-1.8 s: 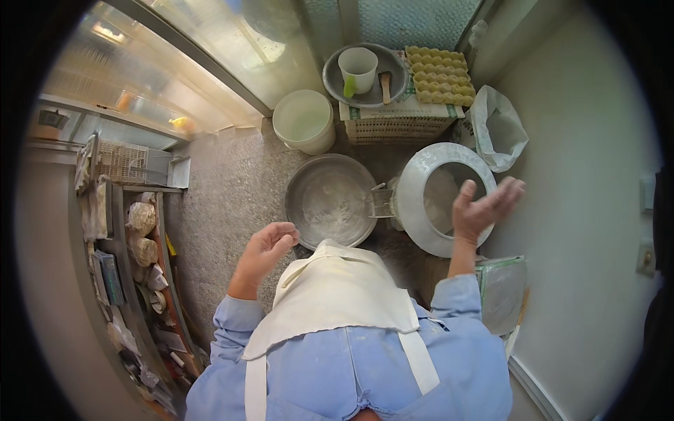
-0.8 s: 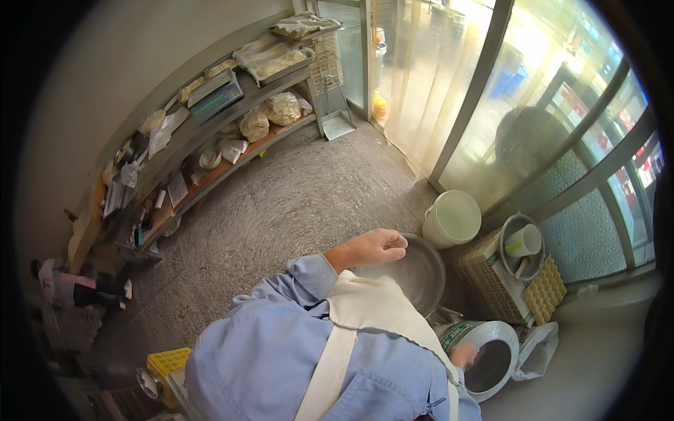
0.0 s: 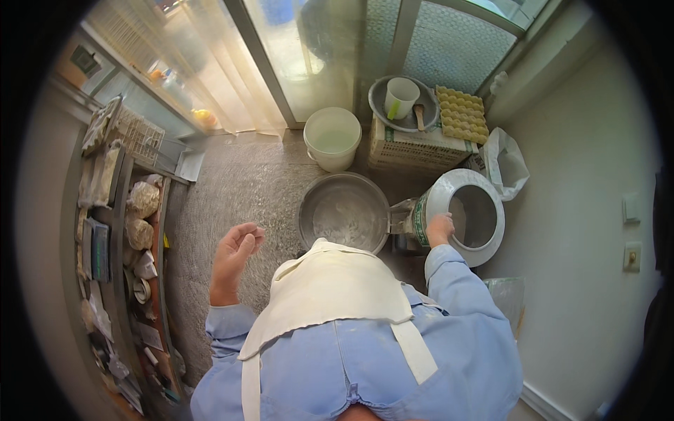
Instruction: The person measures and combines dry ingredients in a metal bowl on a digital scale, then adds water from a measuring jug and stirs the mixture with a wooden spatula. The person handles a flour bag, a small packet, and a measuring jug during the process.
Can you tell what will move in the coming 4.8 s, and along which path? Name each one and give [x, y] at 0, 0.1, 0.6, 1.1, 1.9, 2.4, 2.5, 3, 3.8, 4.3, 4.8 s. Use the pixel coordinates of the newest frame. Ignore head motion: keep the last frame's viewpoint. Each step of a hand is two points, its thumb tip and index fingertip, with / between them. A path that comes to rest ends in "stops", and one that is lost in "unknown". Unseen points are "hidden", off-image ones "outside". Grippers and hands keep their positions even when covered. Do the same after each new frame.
large steel basin: hidden hidden hidden [401, 376] [401, 376] [401, 376] [401, 376] [400, 374] [474, 365] [506, 319] [508, 315]
left hand: [252, 236]/[256, 228] [250, 237]/[255, 229] [272, 215]/[278, 211] [327, 202]/[332, 201] [440, 334]/[439, 328] [465, 364]/[461, 359] [470, 364]/[466, 360] [475, 359]/[471, 354] [457, 342]/[453, 336] [475, 306]/[471, 303] [458, 327]/[453, 320]
right hand: [441, 218]/[449, 217] [439, 218]/[447, 217] [422, 236]/[436, 224] [352, 330]/[363, 333] [332, 365]/[328, 366] [311, 355]/[308, 354] [317, 354]/[313, 352] [353, 353]/[351, 350] [430, 377]/[430, 374] [476, 334]/[473, 331] [356, 348]/[349, 348]

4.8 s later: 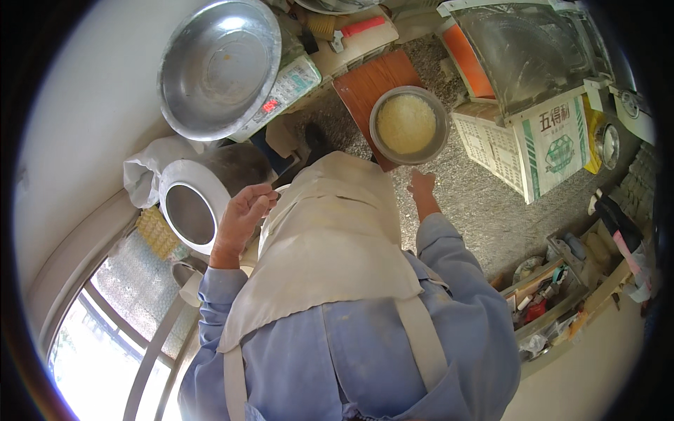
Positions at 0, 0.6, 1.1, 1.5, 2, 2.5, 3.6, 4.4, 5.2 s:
steel bowl of yellow mixture: [409, 125] [408, 122] [424, 107] [420, 67] [340, 28] [258, 21] [226, 25] [225, 19] [224, 16]
left hand: [267, 197]/[271, 189] [289, 223]/[289, 215] [267, 204]/[268, 197] [245, 182]/[245, 176] [217, 173]/[203, 166] [212, 184]/[193, 176] [219, 185]/[197, 173] [221, 184]/[198, 173] unknown
right hand: [414, 169]/[419, 171] [416, 145]/[417, 144] [441, 132]/[441, 128] [455, 106]/[454, 100] [416, 68]/[416, 65] [346, 39]/[356, 35] [310, 30]/[333, 21] [308, 20]/[332, 17] [309, 17]/[336, 11]

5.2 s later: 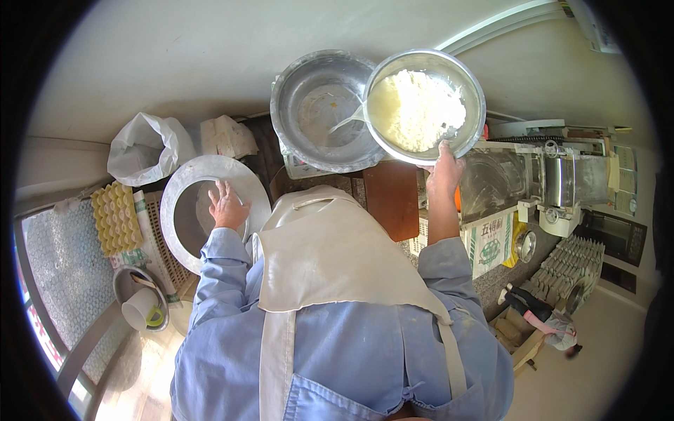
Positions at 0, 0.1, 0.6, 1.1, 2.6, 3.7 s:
steel bowl of yellow mixture: [424, 107] [425, 106] [425, 105] [425, 104] [469, 173] [464, 179]
right hand: [445, 140]/[446, 141] [445, 140]/[446, 141] [448, 139]/[449, 141] [448, 139]/[448, 141] [474, 201]/[467, 198] [449, 197]/[453, 194]

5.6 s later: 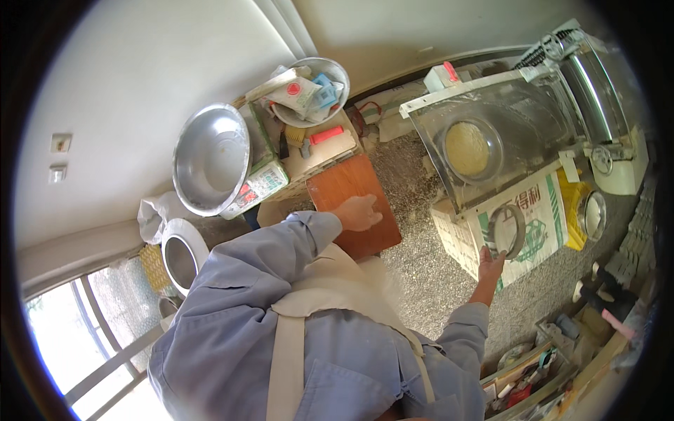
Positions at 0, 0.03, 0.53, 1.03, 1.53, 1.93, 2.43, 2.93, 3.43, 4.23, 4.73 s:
small steel bowl: [507, 230] [508, 229] [521, 233] [521, 233] [521, 233] [521, 233] [521, 233] hidden hidden hidden hidden
white packet with red logo: [292, 92] [292, 92] [292, 92] [292, 89] [294, 90] [297, 88] [275, 276] [197, 318] [164, 327] [121, 268] [122, 278]
left hand: [380, 217]/[374, 205] [375, 211]/[367, 201] [332, 125]/[326, 110] [268, 89]/[273, 77] [284, 80]/[281, 79] [300, 75]/[299, 76] [314, 207]/[306, 212] [204, 300]/[202, 300] [148, 349]/[146, 322] [114, 319]/[112, 295] [127, 302]/[123, 306]
right hand: [487, 250]/[492, 250] [493, 248]/[495, 248] [425, 256]/[423, 256] [393, 270]/[391, 270] [390, 274]/[388, 276] [398, 259]/[395, 259] [368, 221]/[369, 189] [255, 280]/[247, 254] [191, 313]/[184, 298] [144, 252]/[145, 249] [141, 258]/[141, 254]

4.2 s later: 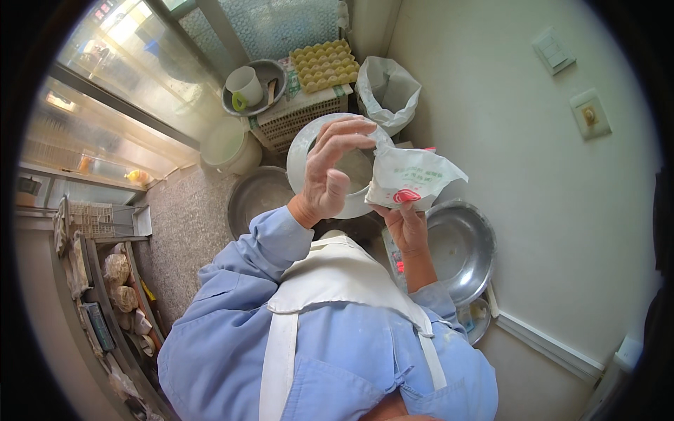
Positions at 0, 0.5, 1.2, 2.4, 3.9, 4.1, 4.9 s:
white packet with red logo: [411, 179] [395, 164] [439, 169] [482, 250] [414, 142] [412, 142] [377, 144]
left hand: [338, 169]/[372, 137] [350, 167]/[342, 151] [329, 122]/[332, 119] [348, 175]/[344, 177] [352, 149]/[355, 140] [337, 136]/[355, 134] [339, 132]/[356, 127]
right hand: [407, 199]/[403, 177] [400, 185]/[395, 162] [448, 190]/[435, 170] [482, 266]/[479, 248] [428, 165]/[422, 152] [424, 163]/[421, 153] [396, 156]/[402, 147]

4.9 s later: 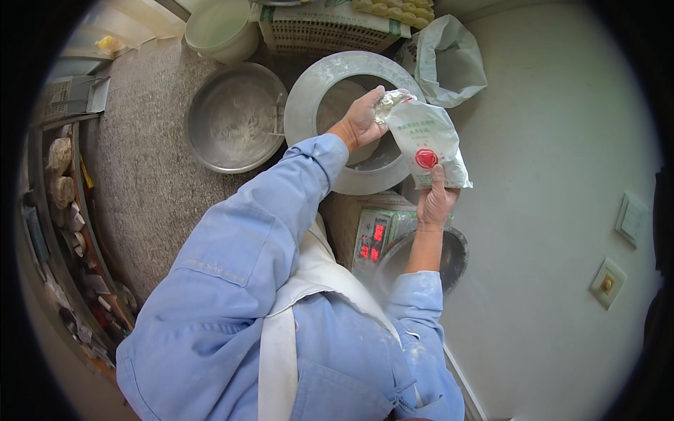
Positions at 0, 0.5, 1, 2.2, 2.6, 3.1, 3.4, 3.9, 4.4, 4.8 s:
white packet with red logo: [428, 143] [426, 140] [427, 137] [425, 137] [425, 136] [426, 136] [429, 137] [434, 135] [439, 136] [440, 137]
right hand: [438, 166]/[448, 156] [439, 162]/[450, 153] [441, 158]/[451, 151] [438, 158]/[453, 152] [438, 158]/[453, 151] [439, 157]/[454, 151] [441, 157]/[454, 152] [447, 155]/[458, 151] stops

